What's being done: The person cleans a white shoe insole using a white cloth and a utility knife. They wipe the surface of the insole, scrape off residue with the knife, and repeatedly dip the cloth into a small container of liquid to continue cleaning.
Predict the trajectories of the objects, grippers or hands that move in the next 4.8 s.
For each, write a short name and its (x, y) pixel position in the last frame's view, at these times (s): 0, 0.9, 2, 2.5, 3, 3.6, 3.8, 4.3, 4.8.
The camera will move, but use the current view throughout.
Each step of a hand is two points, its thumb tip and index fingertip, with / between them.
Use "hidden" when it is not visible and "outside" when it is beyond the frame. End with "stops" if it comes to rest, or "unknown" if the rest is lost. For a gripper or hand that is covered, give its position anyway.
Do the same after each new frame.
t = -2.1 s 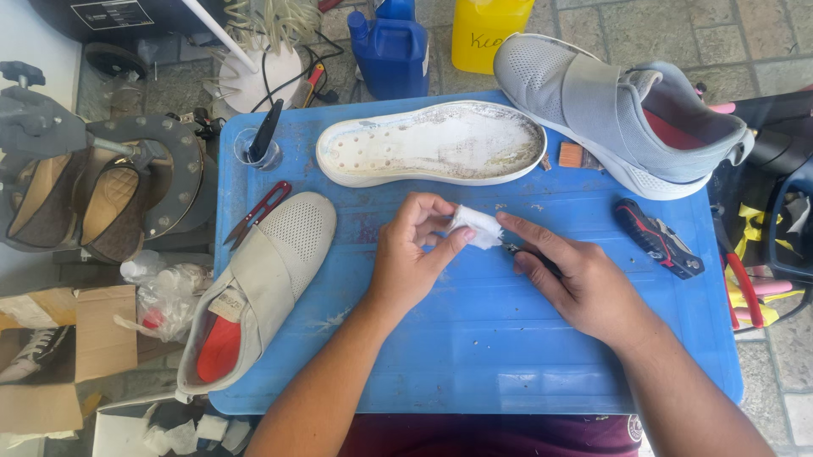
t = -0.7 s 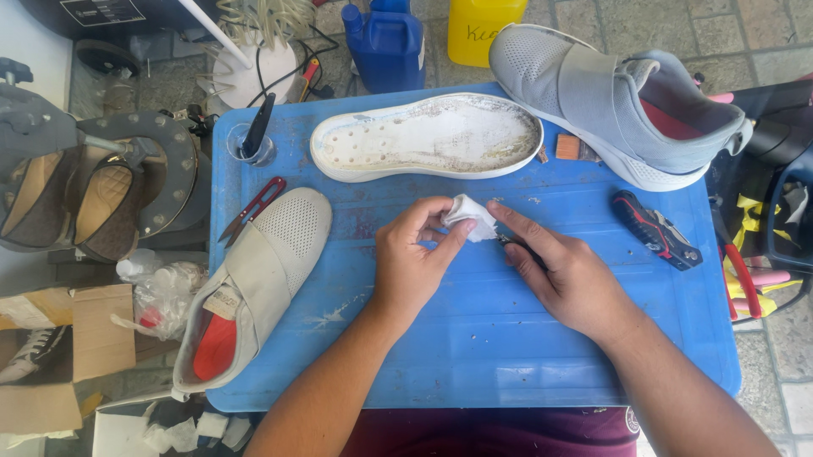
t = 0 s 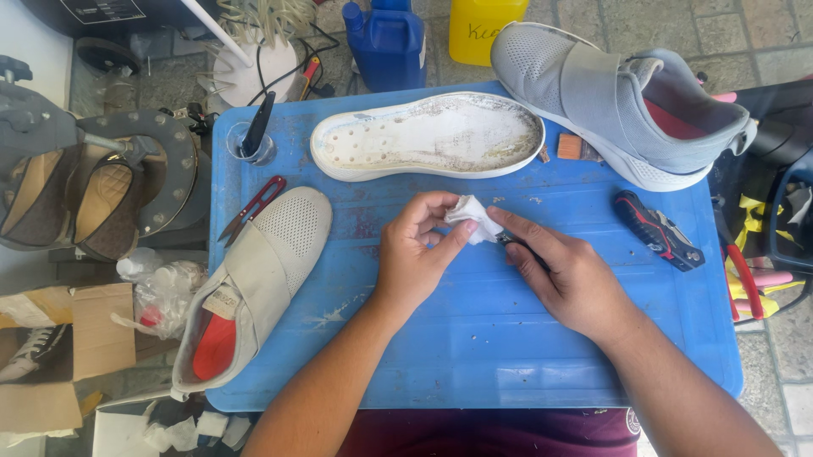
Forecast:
white cloth: (474, 218) (471, 218) (471, 228) (461, 235) (405, 239) (469, 220) (559, 160) hidden hidden
red and black utility knife: (523, 248) (517, 249) (512, 247) (504, 246) (541, 221) (544, 224) (552, 244) (550, 288) (547, 303)
left hand: (472, 225)/(460, 201) (470, 223)/(474, 208) (468, 237)/(477, 222) (454, 244)/(464, 231) (403, 244)/(410, 236) (465, 228)/(474, 218) (539, 169)/(552, 140) (709, 92)/(698, 93) (670, 59)/(668, 49)
right hand: (506, 257)/(496, 212) (502, 261)/(497, 248) (505, 257)/(490, 262) (499, 258)/(490, 268) (544, 236)/(530, 244) (536, 220)/(523, 205) (546, 219)/(544, 205) (539, 232)/(530, 215) (524, 247)/(519, 218)

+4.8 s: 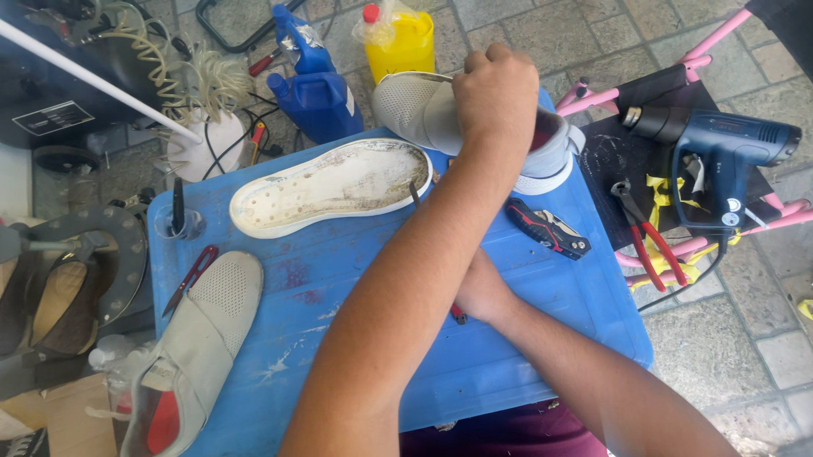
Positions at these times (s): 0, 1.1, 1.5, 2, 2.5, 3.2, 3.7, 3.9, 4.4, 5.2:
red and black utility knife: (455, 308) (414, 242) (415, 247) (412, 245) (412, 244) (404, 255) (659, 202) hidden hidden hidden
grey shoe upper without sole: (197, 349) (197, 349) (197, 349) (197, 349) (197, 349) (197, 349) (197, 349) (198, 327) (207, 335) (317, 341)
left hand: (510, 80)/(507, 72) (345, 214)/(337, 197) (341, 271)/(335, 246) (304, 299)/(307, 284) (369, 238)/(364, 228) (369, 252)/(369, 237) (151, 407)/(135, 405) (195, 392)/(160, 409) (199, 408)/(166, 428) (268, 385)/(242, 393)
right hand: (423, 262)/(421, 235) (415, 250)/(392, 232) (421, 269)/(389, 227) (421, 275)/(388, 229) (420, 270)/(388, 226) (413, 276)/(410, 248) (651, 228)/(664, 219) (626, 231)/(641, 219) (621, 229)/(627, 229) (609, 243)/(618, 243)

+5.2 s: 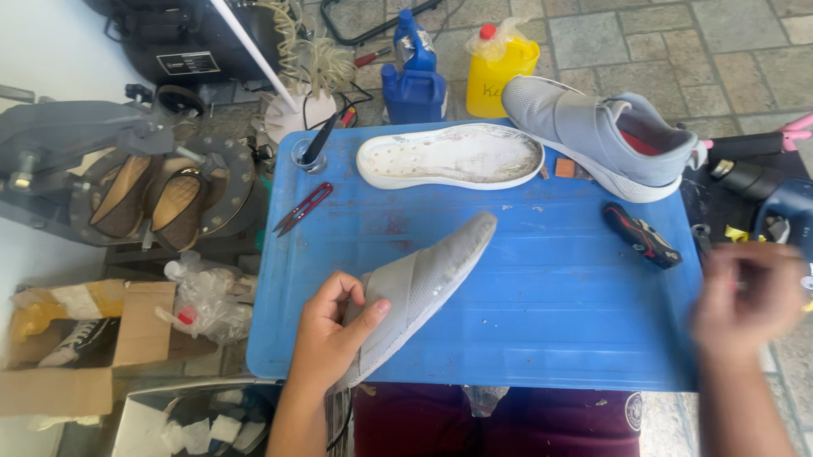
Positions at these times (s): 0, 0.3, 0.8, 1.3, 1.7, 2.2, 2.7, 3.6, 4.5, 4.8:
grey shoe upper without sole: (413, 289) (434, 282) (418, 275) (421, 271) (418, 266) (424, 258) (424, 257) (329, 277) (323, 256) (331, 263)
left hand: (385, 305)/(358, 308) (405, 305)/(375, 308) (398, 289)/(374, 294) (399, 286)/(374, 288) (390, 278)/(375, 285) (401, 277)/(390, 277) (399, 280)/(385, 281) (284, 308)/(275, 299) (330, 284)/(297, 274) (330, 168)/(298, 119)
right hand: (715, 254)/(721, 256) (489, 299)/(512, 206) (459, 278)/(474, 204) (465, 291)/(454, 265) (462, 292)/(448, 269) (465, 283)/(452, 262) (471, 279)/(458, 262) (622, 149)/(629, 146) (658, 128)/(631, 121) (641, 124)/(629, 112)

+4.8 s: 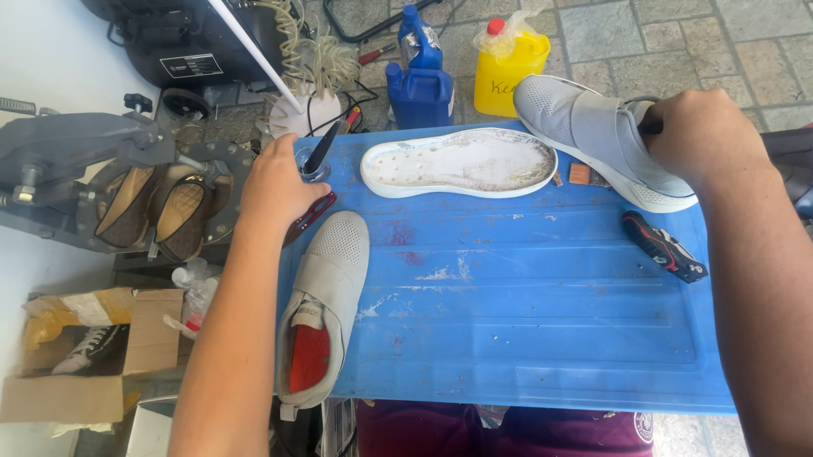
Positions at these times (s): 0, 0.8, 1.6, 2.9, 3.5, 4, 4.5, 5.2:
white cloth: hidden hidden (653, 138) (672, 151) (705, 169) (591, 261) (538, 296) (556, 259)
small clear cup with black brush: (314, 166) (363, 209) (408, 259) (400, 260) stops
left hand: (326, 187)/(290, 135) (378, 228)/(356, 196) (421, 292)/(393, 238) (653, 151)/(653, 140) (651, 173)/(644, 169) (591, 277)/(592, 253) (507, 296)/(501, 271) (540, 279)/(542, 258)
right hand: (661, 139)/(647, 125) (661, 139)/(644, 127) (670, 143)/(683, 129) (699, 142)/(705, 137) (745, 169)/(746, 155) (606, 258)/(603, 233) (581, 262)/(578, 259) (566, 257)/(565, 234)

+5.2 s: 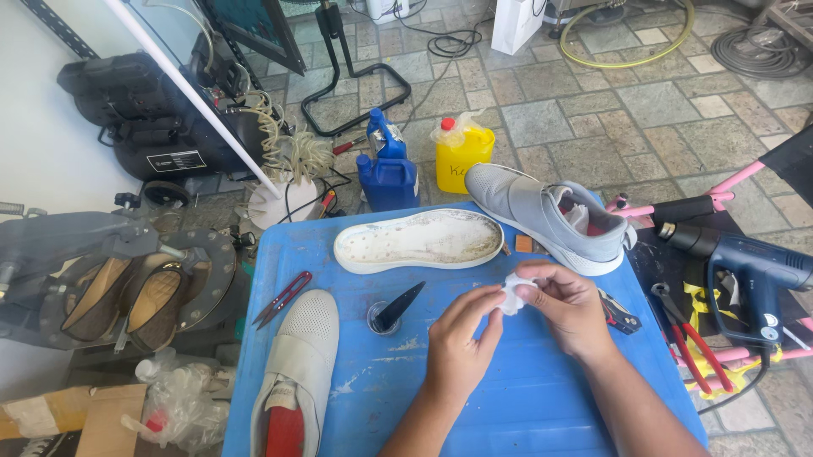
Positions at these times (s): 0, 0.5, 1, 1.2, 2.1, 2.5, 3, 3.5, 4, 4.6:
white cloth: (513, 293) (513, 283) (507, 294) (508, 293) (509, 293) (511, 291) (495, 283) hidden hidden hidden
white shoe sole: (419, 240) (419, 240) (419, 240) (419, 240) (419, 240) (419, 240) (419, 240) (416, 221) (430, 266) (444, 371)
small clear cup with black brush: (384, 317) (384, 317) (384, 317) (384, 317) (384, 317) (384, 317) (384, 317) (374, 302) (351, 302) (390, 270)
left hand: (499, 309)/(498, 291) (492, 274)/(489, 270) (485, 274)/(491, 272) (496, 280)/(490, 270) (507, 293)/(512, 267) (503, 296)/(508, 279) (382, 324)/(353, 262) (387, 313)/(344, 264) (368, 309)/(311, 265) (406, 274)/(366, 232)
right hand: (524, 293)/(521, 273) (526, 290)/(530, 272) (512, 298)/(514, 255) (509, 297)/(508, 251) (510, 291)/(503, 276) (517, 274)/(506, 271) (508, 276)/(500, 270) (440, 263)/(436, 236) (480, 287)/(477, 277) (503, 346)/(475, 336)

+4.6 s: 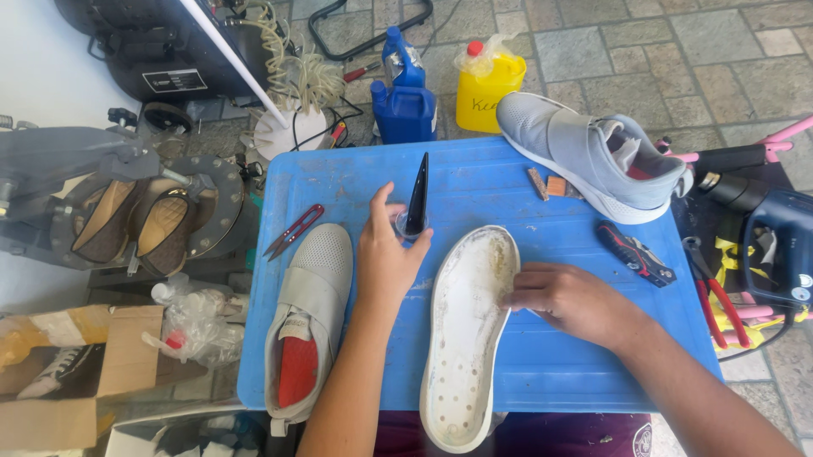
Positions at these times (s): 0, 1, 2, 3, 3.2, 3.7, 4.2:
white cloth: hidden (404, 209) (434, 196) (478, 254) (482, 260) (491, 273) (458, 221)
small clear cup with black brush: (412, 226) (403, 215) (409, 203) stops
left hand: (430, 231)/(388, 183) (425, 224)/(382, 181) (412, 233)/(375, 189) (453, 250)/(475, 229) (453, 233)/(484, 218) (470, 246)/(484, 235) (460, 250)/(456, 231)
right hand: (531, 313)/(502, 301) (406, 211)/(399, 203) (436, 202)/(427, 192) (480, 273)/(478, 258) (479, 254)/(480, 238) (491, 284)/(488, 273) (470, 232)/(468, 219)

